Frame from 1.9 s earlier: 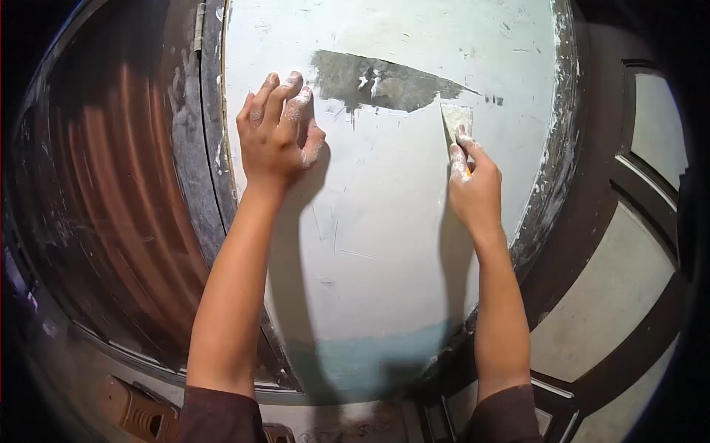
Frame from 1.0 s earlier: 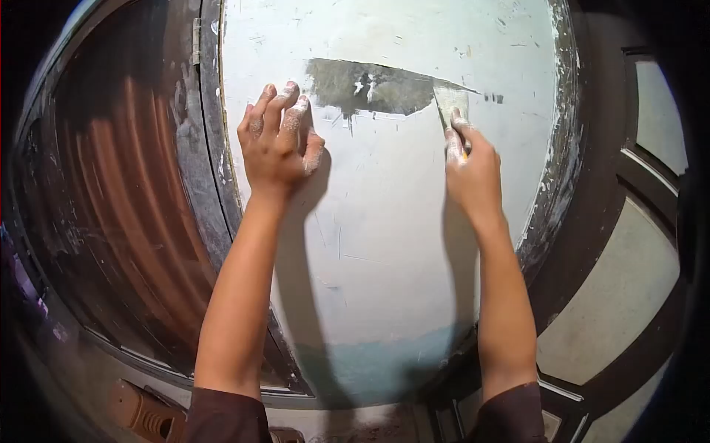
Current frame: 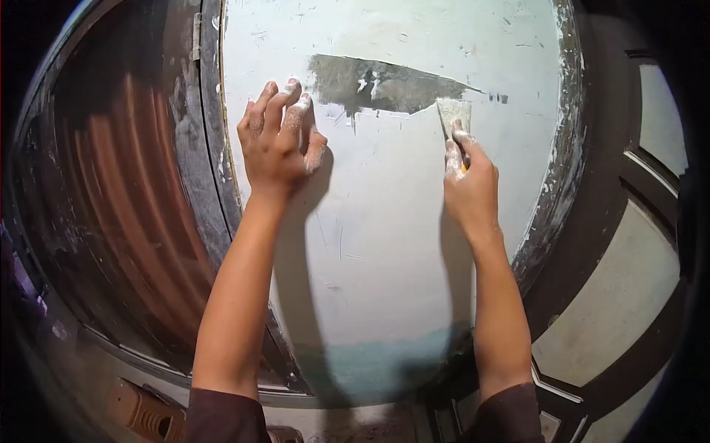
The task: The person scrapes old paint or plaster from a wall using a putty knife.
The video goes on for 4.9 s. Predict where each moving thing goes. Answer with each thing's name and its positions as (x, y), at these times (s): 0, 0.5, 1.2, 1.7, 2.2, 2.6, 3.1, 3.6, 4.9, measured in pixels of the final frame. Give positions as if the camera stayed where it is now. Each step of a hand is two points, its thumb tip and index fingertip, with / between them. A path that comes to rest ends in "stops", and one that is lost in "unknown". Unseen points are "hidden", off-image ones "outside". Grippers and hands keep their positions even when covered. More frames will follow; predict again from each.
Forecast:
metal putty knife with yellow handle: (456, 125) (456, 134) (453, 127) (452, 129) (456, 130) (447, 118) (441, 114) (447, 119) (427, 120)
left hand: (307, 134)/(307, 99) (307, 132)/(308, 99) (308, 133)/(307, 101) (305, 132)/(307, 98) (308, 135)/(306, 99) (308, 133)/(306, 97) (303, 134)/(300, 106) (305, 135)/(303, 104) (439, 149)/(410, 112)
right hand: (452, 147)/(454, 136) (453, 155)/(455, 143) (453, 153)/(451, 137) (454, 153)/(450, 137) (461, 156)/(458, 134) (455, 149)/(451, 128) (455, 143)/(446, 126) (466, 147)/(450, 129) (425, 148)/(433, 124)

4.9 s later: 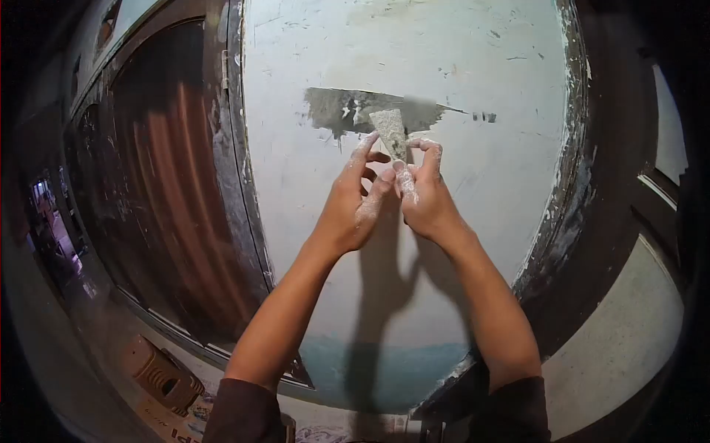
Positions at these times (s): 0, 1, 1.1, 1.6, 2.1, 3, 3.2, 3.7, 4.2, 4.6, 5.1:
metal putty knife with yellow handle: (394, 142) (296, 142) (295, 142) (296, 141) (298, 147) (296, 128) (298, 118) (294, 111) (294, 115) (293, 110) (295, 109)
left hand: (389, 168)/(377, 135) (292, 187)/(301, 139) (291, 185)/(300, 139) (295, 187)/(300, 146) (295, 191)/(303, 142) (293, 170)/(300, 131) (294, 164)/(302, 138) (293, 152)/(298, 132) (292, 153)/(295, 140) stops
right hand: (396, 167)/(409, 146) (409, 128)/(406, 93) (408, 128)/(406, 93) (409, 127)/(408, 94) (399, 122)/(400, 83) (403, 124)/(405, 92) (405, 123)/(405, 91) (403, 124)/(406, 93) stops

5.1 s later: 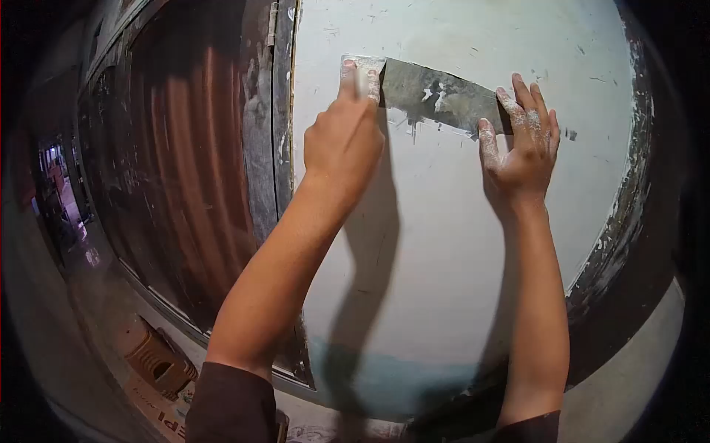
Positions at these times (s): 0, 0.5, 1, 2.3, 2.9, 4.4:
metal putty knife with yellow handle: (362, 80) (359, 93) (349, 89) (346, 80) (331, 71) (305, 79)
left hand: (356, 129)/(358, 117) (349, 138)/(352, 133) (334, 137)/(343, 120) (334, 121)/(336, 116) (324, 114)/(329, 103) (292, 116)/(313, 77)

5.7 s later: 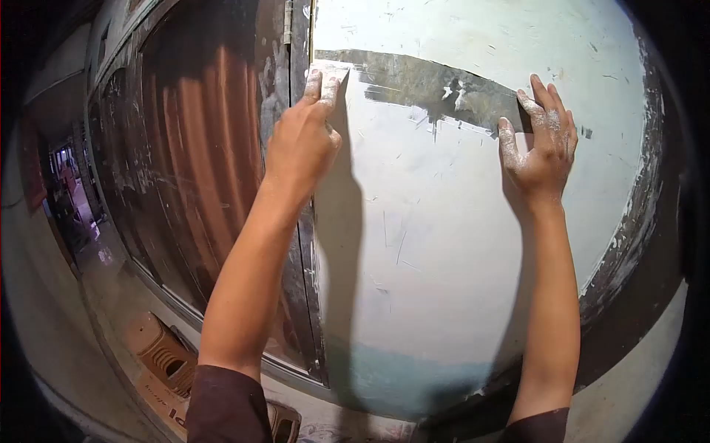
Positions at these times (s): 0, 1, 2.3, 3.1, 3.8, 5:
metal putty knife with yellow handle: (325, 84) (327, 82) (327, 87) (326, 94) (332, 95) (345, 102)
left hand: (314, 126)/(331, 86) (317, 126)/(331, 99) (320, 135)/(329, 108) (319, 135)/(330, 106) (325, 136)/(330, 116) (336, 150)/(345, 128)

